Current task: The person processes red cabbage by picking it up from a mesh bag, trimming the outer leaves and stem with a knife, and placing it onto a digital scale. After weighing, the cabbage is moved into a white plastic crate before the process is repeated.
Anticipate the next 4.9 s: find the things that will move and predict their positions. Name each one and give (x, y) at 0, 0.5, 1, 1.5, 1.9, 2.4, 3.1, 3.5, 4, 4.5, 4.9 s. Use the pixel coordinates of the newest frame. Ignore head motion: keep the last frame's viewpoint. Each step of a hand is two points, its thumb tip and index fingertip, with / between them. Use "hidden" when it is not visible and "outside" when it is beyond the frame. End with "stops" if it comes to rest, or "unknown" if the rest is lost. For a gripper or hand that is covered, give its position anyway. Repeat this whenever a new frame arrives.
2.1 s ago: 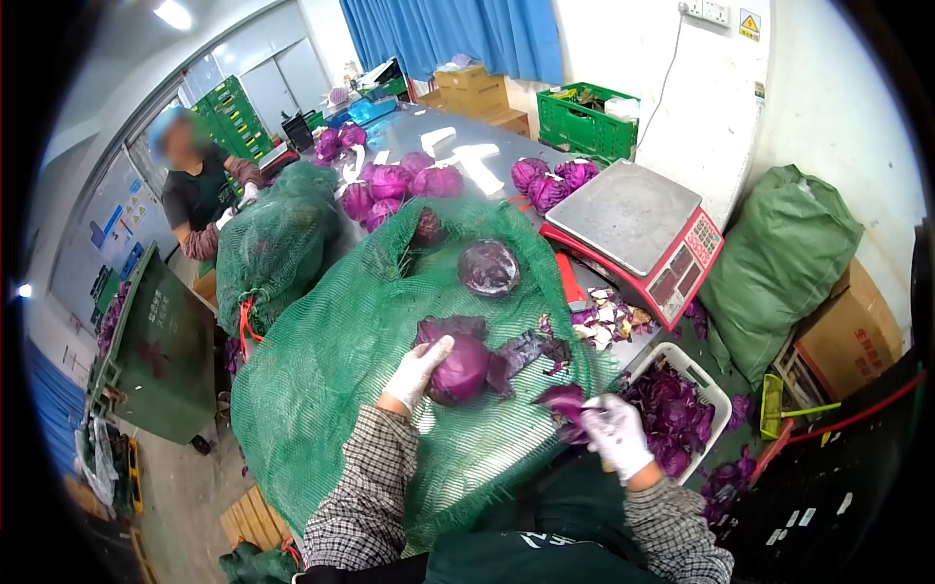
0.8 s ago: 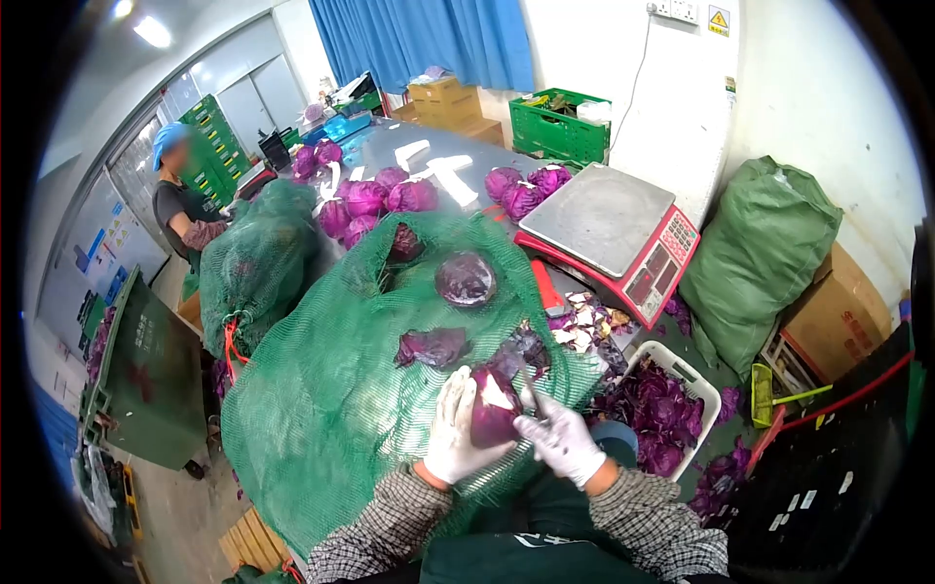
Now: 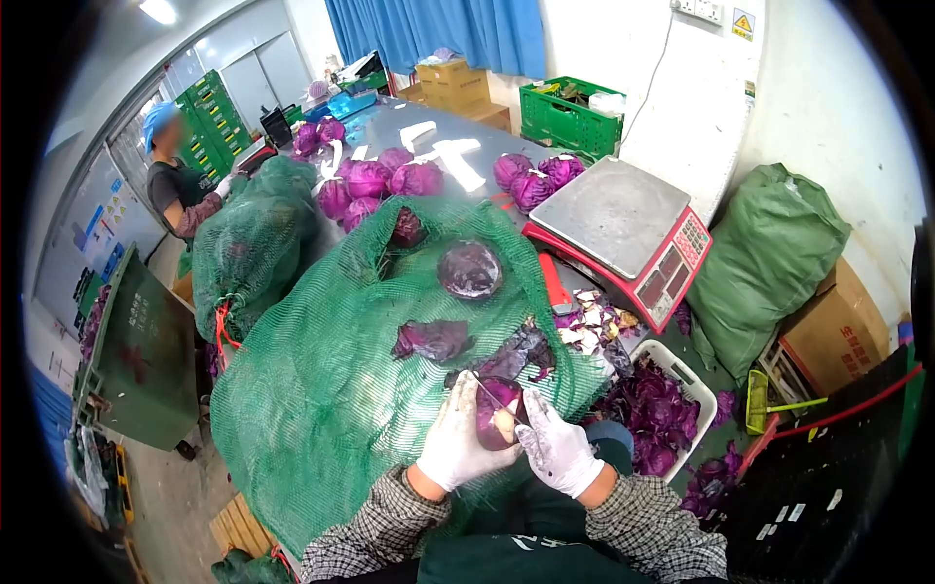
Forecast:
red cabbage head: (498, 413) (500, 432) (474, 419) (479, 426) (467, 436) (481, 442) (475, 430) (480, 422) (500, 413) (510, 410) (464, 433)
trimming knife: (500, 404) (539, 342) (514, 363) (487, 386) (499, 395) (512, 404) (601, 418) (561, 405) (511, 388) (510, 375) hidden
left hand: (515, 447)/(471, 375) (510, 472)/(475, 394) (480, 462)/(446, 381) (491, 463)/(455, 392) (464, 483)/(444, 410) (488, 476)/(458, 404) (471, 467)/(457, 382) (470, 467)/(447, 420) (515, 446)/(477, 375) (529, 440)/(489, 375) (474, 476)/(434, 404)
right hand: (523, 431)/(529, 391) (549, 366)/(547, 370) (638, 390)/(650, 367) (506, 425)/(515, 409) (591, 397)/(595, 382) (507, 434)/(505, 429) (584, 431)/(588, 410) (505, 446)/(511, 404) (527, 430)/(531, 390) (529, 400)/(535, 388) (599, 370)/(590, 364)

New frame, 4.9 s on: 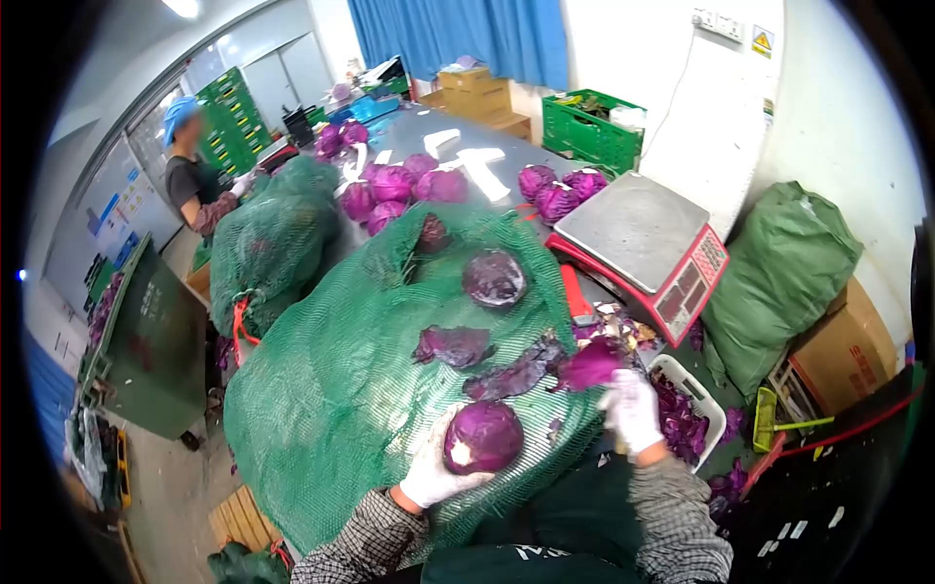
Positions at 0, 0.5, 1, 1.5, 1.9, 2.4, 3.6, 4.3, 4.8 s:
red cabbage head: (484, 438) (507, 430) (487, 404) (487, 418) (463, 443) (481, 426) (513, 416) (519, 403) (500, 428)
trimming knife: hidden hidden hidden (547, 396) (641, 377) hidden (545, 395) (527, 380) (562, 349)
left hand: (492, 481)/(455, 409) (515, 465)/(496, 394) (486, 428)/(471, 376) (486, 442)/(466, 391) (403, 438)/(476, 405) (437, 422)/(476, 403) (532, 457)/(478, 382) (543, 436)/(491, 373) (522, 467)/(469, 398)
right hand: (618, 381)/(609, 375) (539, 437)/(529, 412) (588, 417)/(595, 410) (530, 435)/(543, 414) (612, 413)/(619, 412) (526, 467)/(544, 429) (536, 429)/(546, 394) (541, 411)/(550, 377) (568, 373)/(566, 378)

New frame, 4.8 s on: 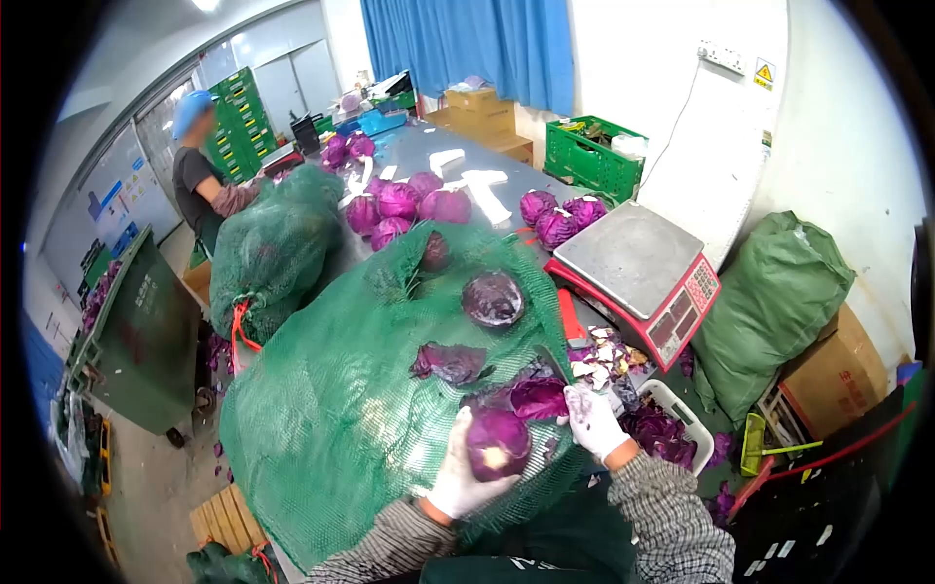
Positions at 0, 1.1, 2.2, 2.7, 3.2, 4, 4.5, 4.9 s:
red cabbage head: (495, 442) (508, 426) (498, 434) (477, 450) (458, 463) (515, 456) (527, 460) (533, 460)
trimming knife: (557, 369) (519, 419) (522, 410) (521, 409) (576, 388) (564, 418) (550, 429) (555, 418)
left hand: (515, 481)/(467, 412) (524, 457)/(486, 394) (515, 467)/(470, 410) (482, 495)/(443, 427) (480, 504)/(437, 434) (519, 494)/(501, 421) (531, 491)/(526, 419) (534, 498)/(534, 420)
right hand: (562, 393)/(560, 397) (532, 452)/(540, 417) (510, 437)/(515, 408) (523, 433)/(526, 423) (560, 419)/(562, 418) (542, 458)/(553, 422) (547, 443)/(542, 421) (558, 442)/(552, 423)

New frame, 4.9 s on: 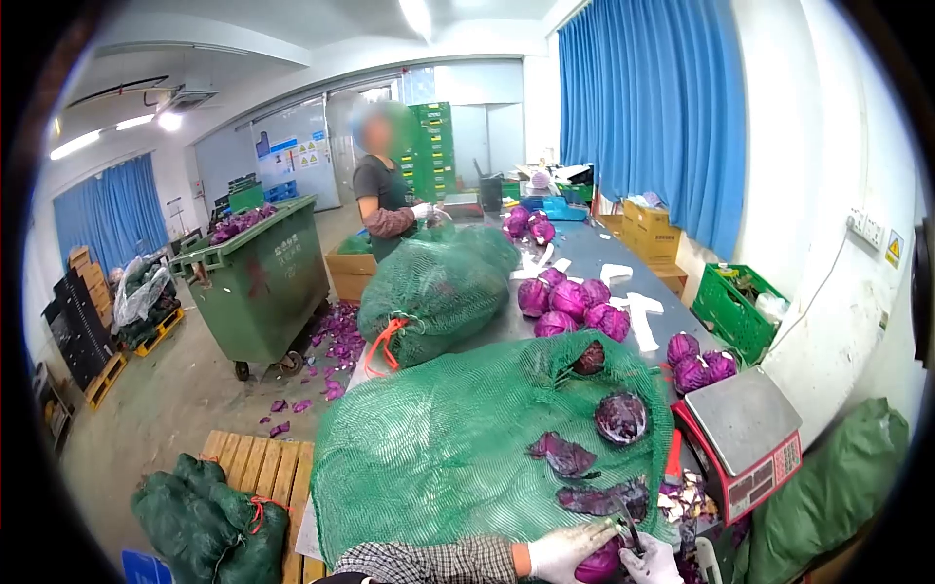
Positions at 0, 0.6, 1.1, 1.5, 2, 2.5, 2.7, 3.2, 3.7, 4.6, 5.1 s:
red cabbage head: (596, 556) (607, 557) (603, 560) (599, 559) (563, 523) (578, 524) (583, 533) (589, 518) (586, 529) (626, 510) (612, 525)
trimming knife: (631, 530) (631, 525) (635, 522) (644, 510) (630, 520) (613, 532) (617, 535) (622, 523) (624, 526) (635, 531) (643, 508)
left hand: outside/(617, 525) (588, 583)/(624, 525) (586, 582)/(624, 523) outside/(613, 528) (561, 537)/(558, 493) (565, 511)/(570, 505) (580, 539)/(569, 512) (583, 549)/(584, 483) (579, 562)/(573, 490) (627, 536)/(618, 479) (602, 554)/(616, 491)
right hand: (623, 550)/(626, 534) (627, 546)/(628, 530) (629, 543)/(634, 534) (640, 539)/(647, 541) (695, 550)/(706, 538) (587, 553)/(609, 525) (594, 553)/(614, 530) (603, 542)/(610, 525) (593, 546)/(612, 523) (633, 544)/(636, 538) (635, 525)/(639, 527)

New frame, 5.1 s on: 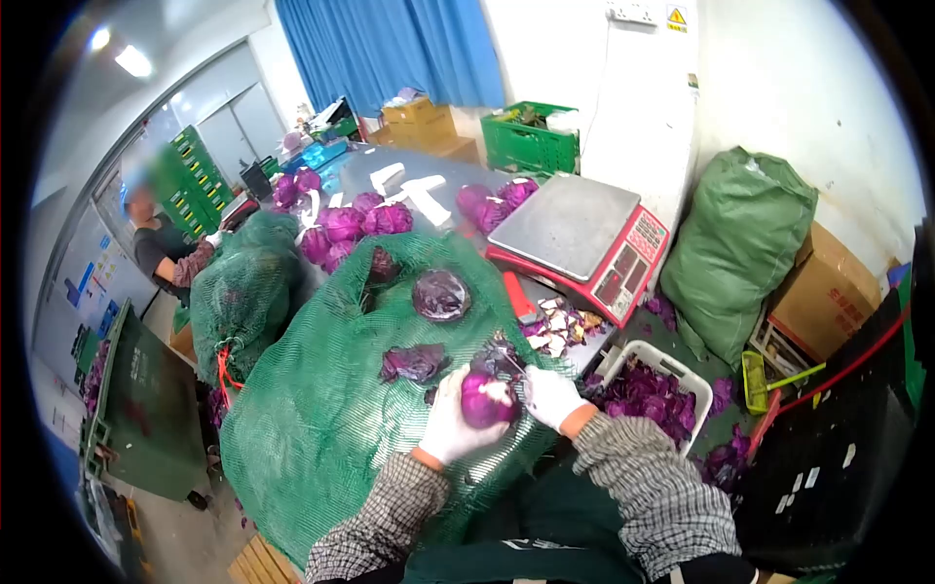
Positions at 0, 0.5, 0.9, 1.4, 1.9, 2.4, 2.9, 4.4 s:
red cabbage head: (488, 399) (467, 417) (478, 409) (460, 426) (442, 445) (479, 436) (484, 432) (478, 439)
trimming knife: (514, 362) (481, 400) (477, 393) (495, 367) (612, 335) (472, 422) (476, 420) hidden
left hand: (503, 429)/(465, 366) (491, 443)/(440, 386) (500, 426)/(452, 377) (480, 459)/(433, 403) (443, 455)/(422, 415) (494, 470)/(465, 402) (497, 464)/(473, 401) (483, 468)/(468, 400)
right hand: (519, 383)/(528, 381) (496, 429)/(496, 402) (493, 414)/(502, 388) (512, 400)/(509, 397) (614, 365)/(617, 356) (493, 444)/(490, 418) (497, 443)/(491, 415) (529, 368)/(534, 365)

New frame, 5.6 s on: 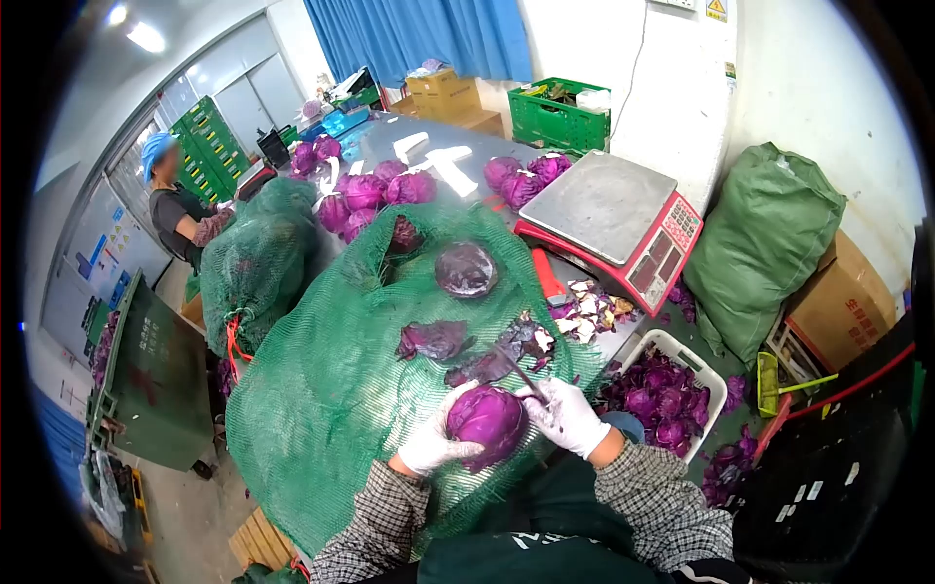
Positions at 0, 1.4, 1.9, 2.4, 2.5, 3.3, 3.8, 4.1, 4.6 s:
trimming knife: (523, 375) (553, 379) (569, 355) (533, 387) (531, 386) (537, 384) (542, 383) (526, 383) (550, 372)
left hand: (483, 453)/(479, 382) (471, 417)/(478, 384) (463, 446)/(471, 389) (478, 453)/(473, 385) (480, 457)/(467, 383) (448, 462)/(482, 408) (432, 410)/(484, 396) (455, 409)/(508, 407) (468, 410)/(532, 433)
right hand: (523, 403)/(520, 390) (540, 423)/(549, 398) (567, 391)/(573, 384) (521, 438)/(536, 408) (523, 436)/(535, 409) (572, 389)/(572, 378) (542, 419)/(536, 394) (533, 419)/(523, 397) (536, 415)/(535, 378)

